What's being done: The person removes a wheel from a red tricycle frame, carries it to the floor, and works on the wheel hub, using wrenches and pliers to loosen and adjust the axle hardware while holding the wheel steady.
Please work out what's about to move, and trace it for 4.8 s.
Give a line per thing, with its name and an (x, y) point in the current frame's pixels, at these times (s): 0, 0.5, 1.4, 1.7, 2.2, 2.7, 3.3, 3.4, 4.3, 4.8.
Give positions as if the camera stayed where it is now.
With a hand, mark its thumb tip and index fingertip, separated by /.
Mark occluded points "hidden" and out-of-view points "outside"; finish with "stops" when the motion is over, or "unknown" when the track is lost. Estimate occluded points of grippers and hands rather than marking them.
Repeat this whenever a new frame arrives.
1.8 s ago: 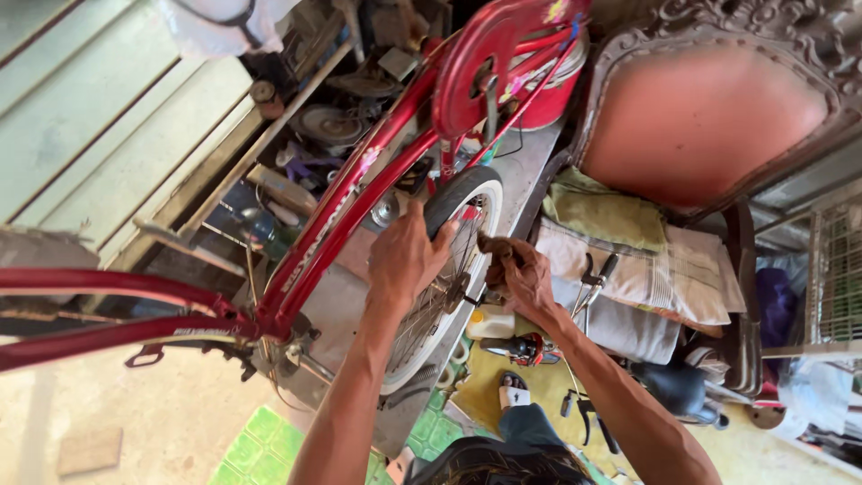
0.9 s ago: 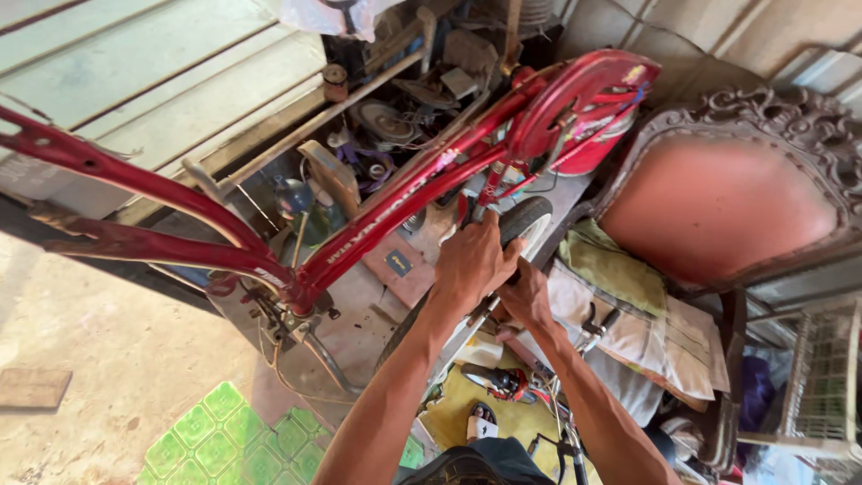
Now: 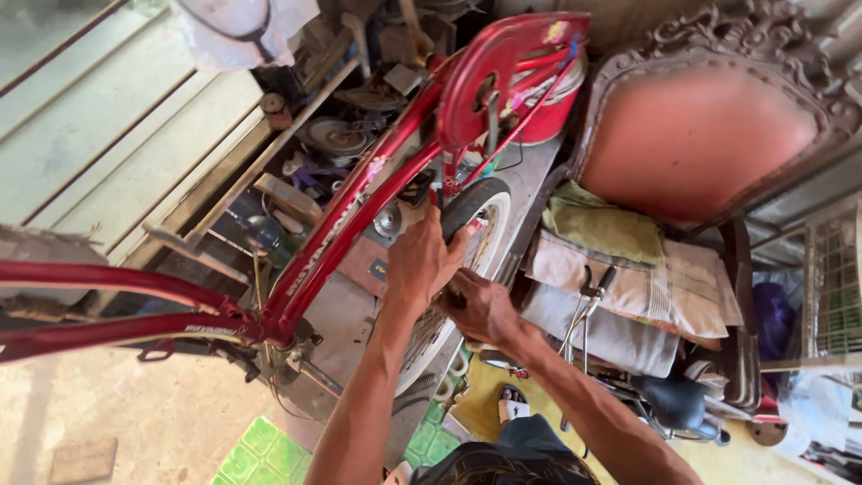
bicycle wheel with black tire and white rim: (442, 286) (451, 291) (461, 287) (458, 287) (467, 285) (459, 268) (450, 269) (449, 272) (402, 308) (429, 303)
small dark brown rag: (451, 295) (455, 323) (455, 335) (515, 359) (481, 254) (516, 264) (487, 214) (489, 215) (437, 338) (475, 189)
left hand: (467, 230)/(433, 208) (478, 233)/(441, 201) (482, 229)/(443, 222) (463, 241)/(433, 212) (471, 240)/(445, 214) (464, 228)/(432, 205) (477, 211)/(434, 208) (475, 217)/(434, 213) (432, 261)/(403, 241) (444, 292)/(408, 262)
right hand: (440, 303)/(444, 280) (445, 327)/(442, 313) (448, 353)/(451, 321) (507, 318)/(501, 314) (475, 231)/(475, 228) (523, 240)/(514, 229) (474, 228)/(472, 213) (470, 234)/(463, 224) (449, 326)/(440, 314) (483, 191)/(473, 193)

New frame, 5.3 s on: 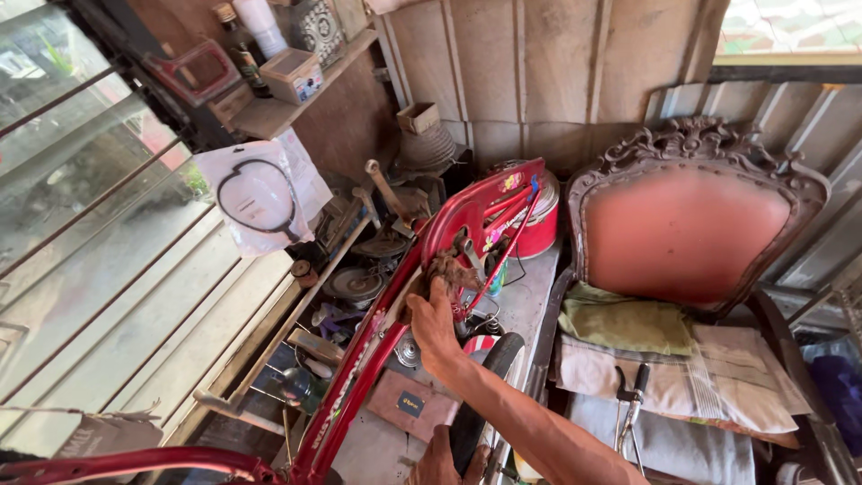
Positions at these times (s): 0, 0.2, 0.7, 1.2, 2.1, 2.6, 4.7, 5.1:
bicycle wheel with black tire and white rim: (482, 424) (487, 419) (487, 420) (481, 421) (472, 408) (471, 396) outside outside
small dark brown rag: (448, 278) (464, 284) (459, 283) (454, 214) (503, 217) (588, 413) outside outside
left hand: (490, 445)/(452, 427) (494, 442)/(460, 425) (486, 438)/(453, 415) (480, 431)/(453, 415) (464, 400)/(433, 390) (460, 395)/(429, 370) (498, 457)/(471, 417) (440, 455)/(407, 421)
right hand: (414, 293)/(423, 277) (435, 291)/(437, 284) (426, 302)/(433, 282) (423, 234)/(431, 205) (497, 205)/(490, 204) (601, 389)/(597, 380) outside outside

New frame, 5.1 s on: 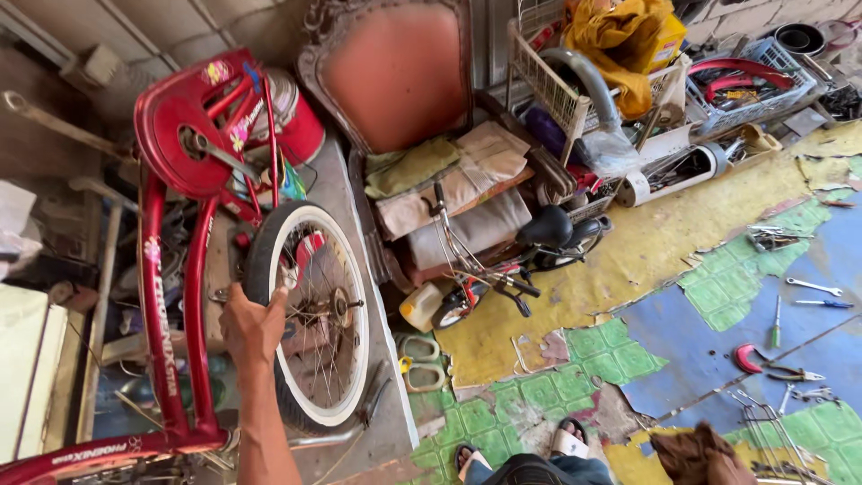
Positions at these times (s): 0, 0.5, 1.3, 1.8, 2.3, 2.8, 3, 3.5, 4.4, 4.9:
bicycle wheel with black tire and white rim: (310, 313) (324, 316) (546, 287) (804, 250) outside outside (843, 259) (820, 274) (801, 274) (808, 279)
small dark brown rag: (690, 454) outside outside outside outside (800, 347) (761, 341) (733, 328) (689, 329) (689, 329)
left hand: (286, 286)/(245, 286) (310, 286)/(282, 285) (568, 295)/(541, 270) (788, 253)/(765, 221) outside outside/(852, 214) (849, 257)/(833, 238) (834, 275)/(819, 260) (853, 260)/(837, 253) (860, 267)/(839, 257)
right hand: (691, 407)/(675, 413) outside outside outside outside (800, 345)/(811, 354) (756, 337)/(758, 344) (726, 328)/(724, 324) (730, 357)/(729, 354) (717, 357)/(719, 355)

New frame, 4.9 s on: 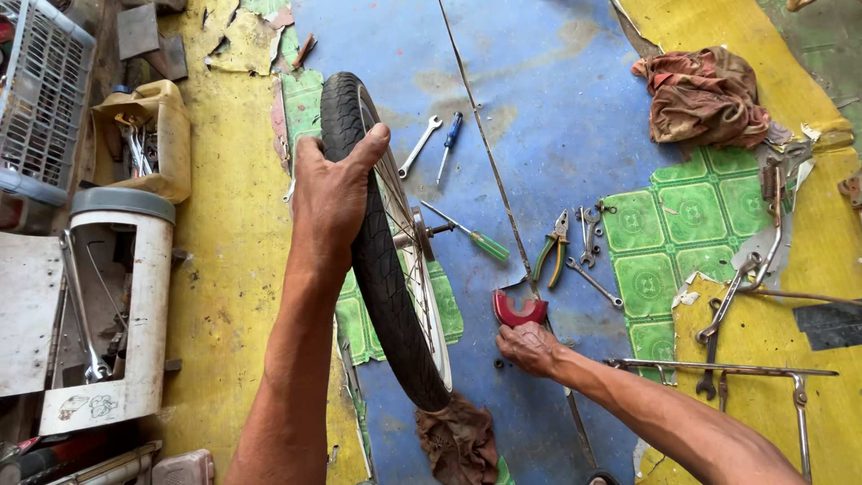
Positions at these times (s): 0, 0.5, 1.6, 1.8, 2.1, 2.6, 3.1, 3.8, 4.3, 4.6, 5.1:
bicycle wheel with black tire and white rim: (388, 240) (388, 248) (370, 259) (375, 260) stops
left hand: (383, 132)/(348, 149) (387, 141)/(348, 154) (377, 169)/(336, 169) (388, 174)/(342, 173) (386, 170)/(342, 172) (383, 169)/(340, 162) (387, 169)/(345, 163) (387, 172)/(348, 171) (387, 172)/(347, 168) stops
right hand: (513, 348)/(509, 342) (507, 351)/(502, 342) (447, 233)/(452, 244) (455, 219)/(454, 241) (456, 224)/(453, 253) (466, 215)/(454, 246) (463, 220)/(454, 253) (465, 218)/(454, 243) (464, 218)/(452, 244) (461, 221)/(456, 251) (458, 222)/(449, 243)

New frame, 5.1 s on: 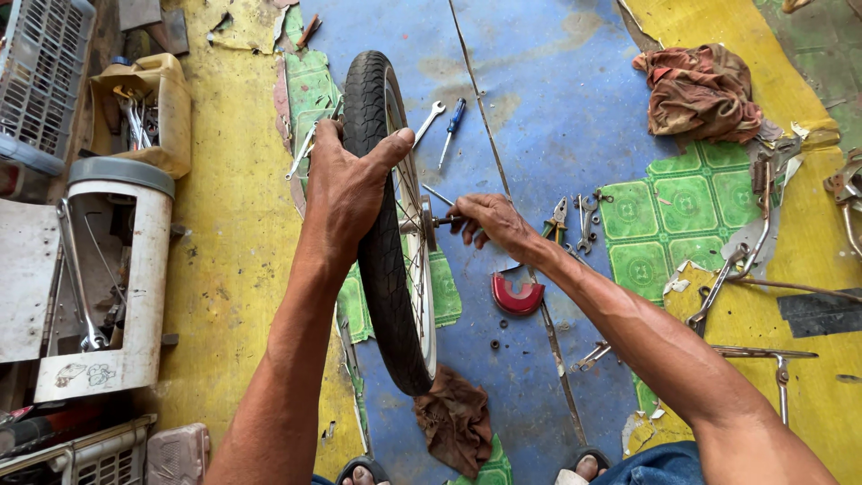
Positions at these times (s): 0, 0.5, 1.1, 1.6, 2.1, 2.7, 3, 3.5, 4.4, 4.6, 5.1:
bicycle wheel with black tire and white rim: (391, 222) (393, 224) (392, 225) (402, 224) (396, 210) (398, 194) (407, 196) (410, 209) (398, 219) stops
small silver metal nut: hidden hidden hidden hidden hidden hidden (558, 207) (468, 211) (459, 216) stops
left hand: (406, 136)/(361, 131) (412, 138)/(362, 134) (403, 138)/(361, 141) (418, 140)/(373, 139) (395, 119)/(360, 114) (396, 104)/(364, 109) (422, 100)/(378, 109) (430, 112)/(376, 114) (413, 127)/(365, 128) stops
right hand: (463, 200)/(452, 222) (450, 211)/(452, 229) (445, 226)/(447, 222) (448, 204)/(457, 240) (624, 218)/(622, 214) (596, 222)/(593, 218) (556, 201)/(556, 197) (471, 215)/(466, 207) (464, 215)/(460, 213) (464, 217)/(461, 219) (475, 196)/(461, 217)

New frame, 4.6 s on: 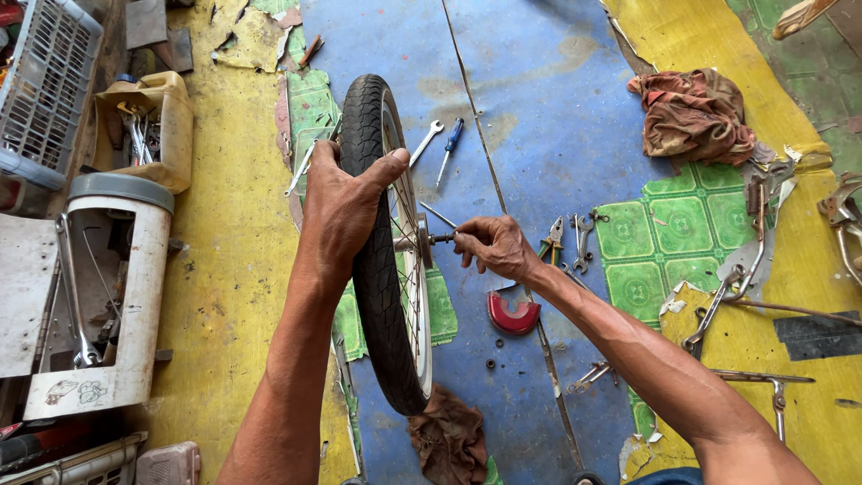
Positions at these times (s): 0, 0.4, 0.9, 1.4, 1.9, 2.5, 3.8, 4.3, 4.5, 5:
left hand: (401, 156)/(362, 155) (404, 155)/(363, 153) (388, 156)/(349, 157) (380, 158)/(346, 159) (383, 164)/(346, 162) (379, 166)/(344, 168) (389, 167)/(346, 166) (398, 166)/(353, 165) (403, 164)/(362, 162) (408, 165)/(362, 160)
right hand: (459, 238)/(456, 240) (470, 217)/(456, 237) (467, 222)/(454, 237) (446, 233)/(447, 244) (444, 229)/(450, 251) (464, 223)/(450, 244) (458, 228)/(453, 255) (459, 235)/(455, 249) (459, 233)/(457, 253) (462, 223)/(464, 251)

